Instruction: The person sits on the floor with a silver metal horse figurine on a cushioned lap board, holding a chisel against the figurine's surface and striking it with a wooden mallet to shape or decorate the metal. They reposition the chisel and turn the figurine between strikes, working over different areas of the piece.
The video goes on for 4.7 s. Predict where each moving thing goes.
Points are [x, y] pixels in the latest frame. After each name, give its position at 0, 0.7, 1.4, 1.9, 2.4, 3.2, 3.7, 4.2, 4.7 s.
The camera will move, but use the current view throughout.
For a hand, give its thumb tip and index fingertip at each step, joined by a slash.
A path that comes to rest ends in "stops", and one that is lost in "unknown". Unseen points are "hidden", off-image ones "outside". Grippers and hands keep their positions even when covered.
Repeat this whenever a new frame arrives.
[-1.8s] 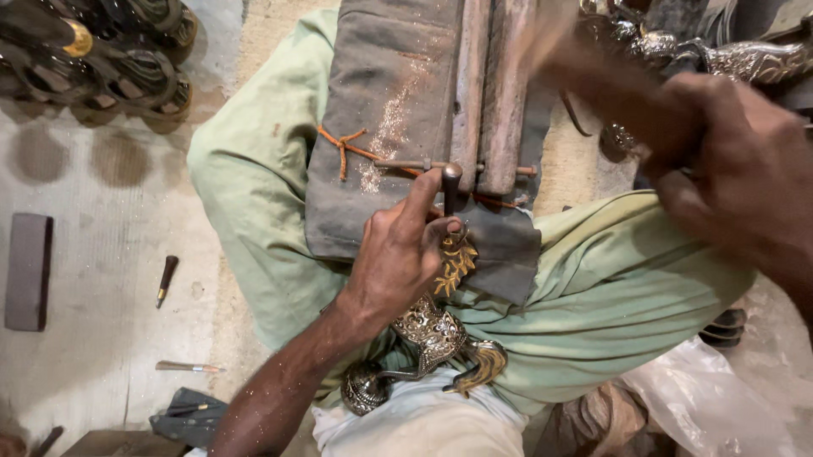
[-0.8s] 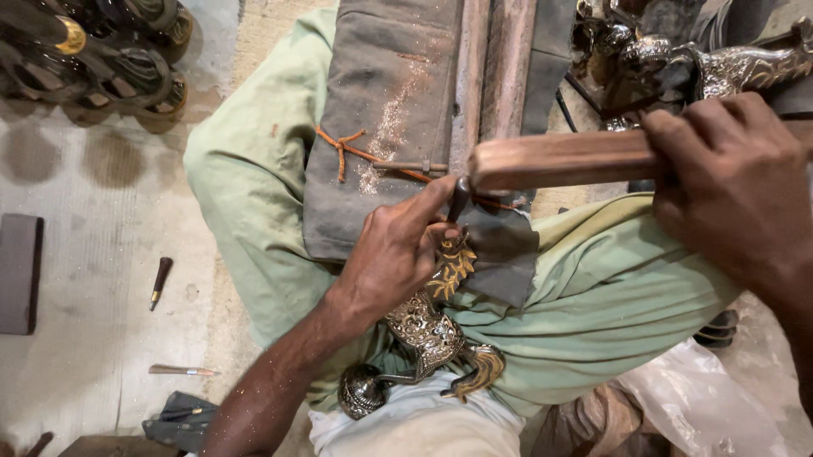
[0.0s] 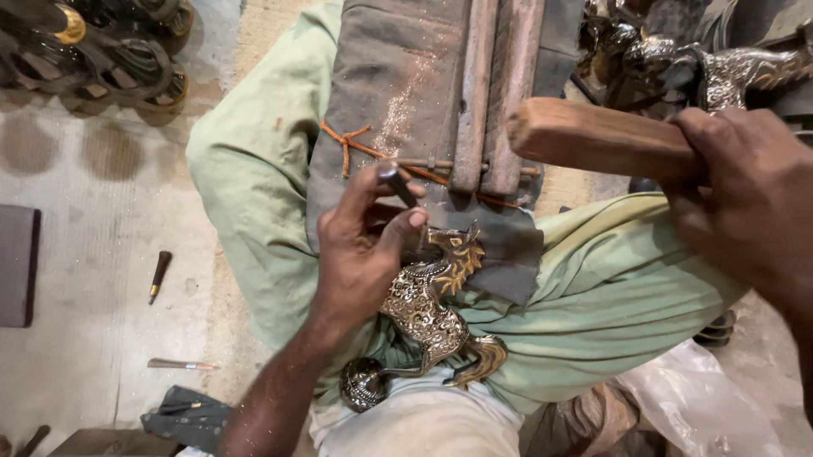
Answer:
wooden mallet stick: [622, 142] [521, 128] [508, 134] [508, 139] [501, 111] [565, 134] [564, 128] [591, 115] [581, 126]
dark-handled chisel: [401, 189] [408, 215] [409, 209] [416, 218] [419, 214] [421, 211] [436, 204] stops
left hand: [421, 215]/[408, 176] [419, 229]/[394, 196] [428, 220]/[390, 186] [438, 228]/[408, 202] [443, 230]/[414, 202] [438, 225]/[411, 179] [432, 224]/[427, 174] [423, 224]/[437, 170] [420, 226]/[430, 171]
right hand: [670, 183]/[684, 123] [637, 146]/[609, 77] [619, 133]/[587, 77] [617, 129]/[567, 83] [617, 125]/[584, 69] [658, 156]/[625, 91] [647, 157]/[637, 89] [668, 156]/[660, 98] [655, 153]/[647, 94]

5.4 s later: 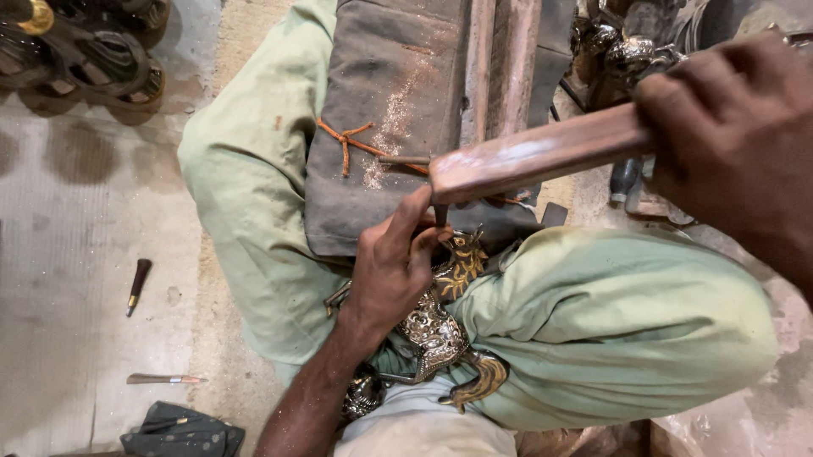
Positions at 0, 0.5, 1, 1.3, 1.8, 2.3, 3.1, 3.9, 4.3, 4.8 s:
wooden mallet stick: [559, 150] [558, 153] [568, 152] [590, 129] [621, 100] [554, 136] [490, 160] [475, 168] [447, 172] [456, 169]
dark-handled chisel: [441, 215] [443, 217] [447, 219] [449, 215] [454, 215] [407, 219] [409, 232] stops
left hand: [427, 227]/[432, 181] [431, 231]/[435, 183] [438, 231]/[436, 186] [445, 233]/[442, 190] [448, 233]/[447, 188] [434, 231]/[401, 198] [434, 234]/[409, 218] [436, 234]/[413, 222] [437, 232]/[417, 222] [437, 233]/[421, 222]
right hand: [668, 150]/[659, 103] [666, 145]/[651, 100] [671, 153]/[658, 114] [658, 156]/[657, 90] [664, 146]/[666, 92] [665, 139]/[646, 79] [602, 122]/[582, 72] [596, 123]/[589, 81] [596, 122]/[567, 77] [603, 138]/[569, 78]

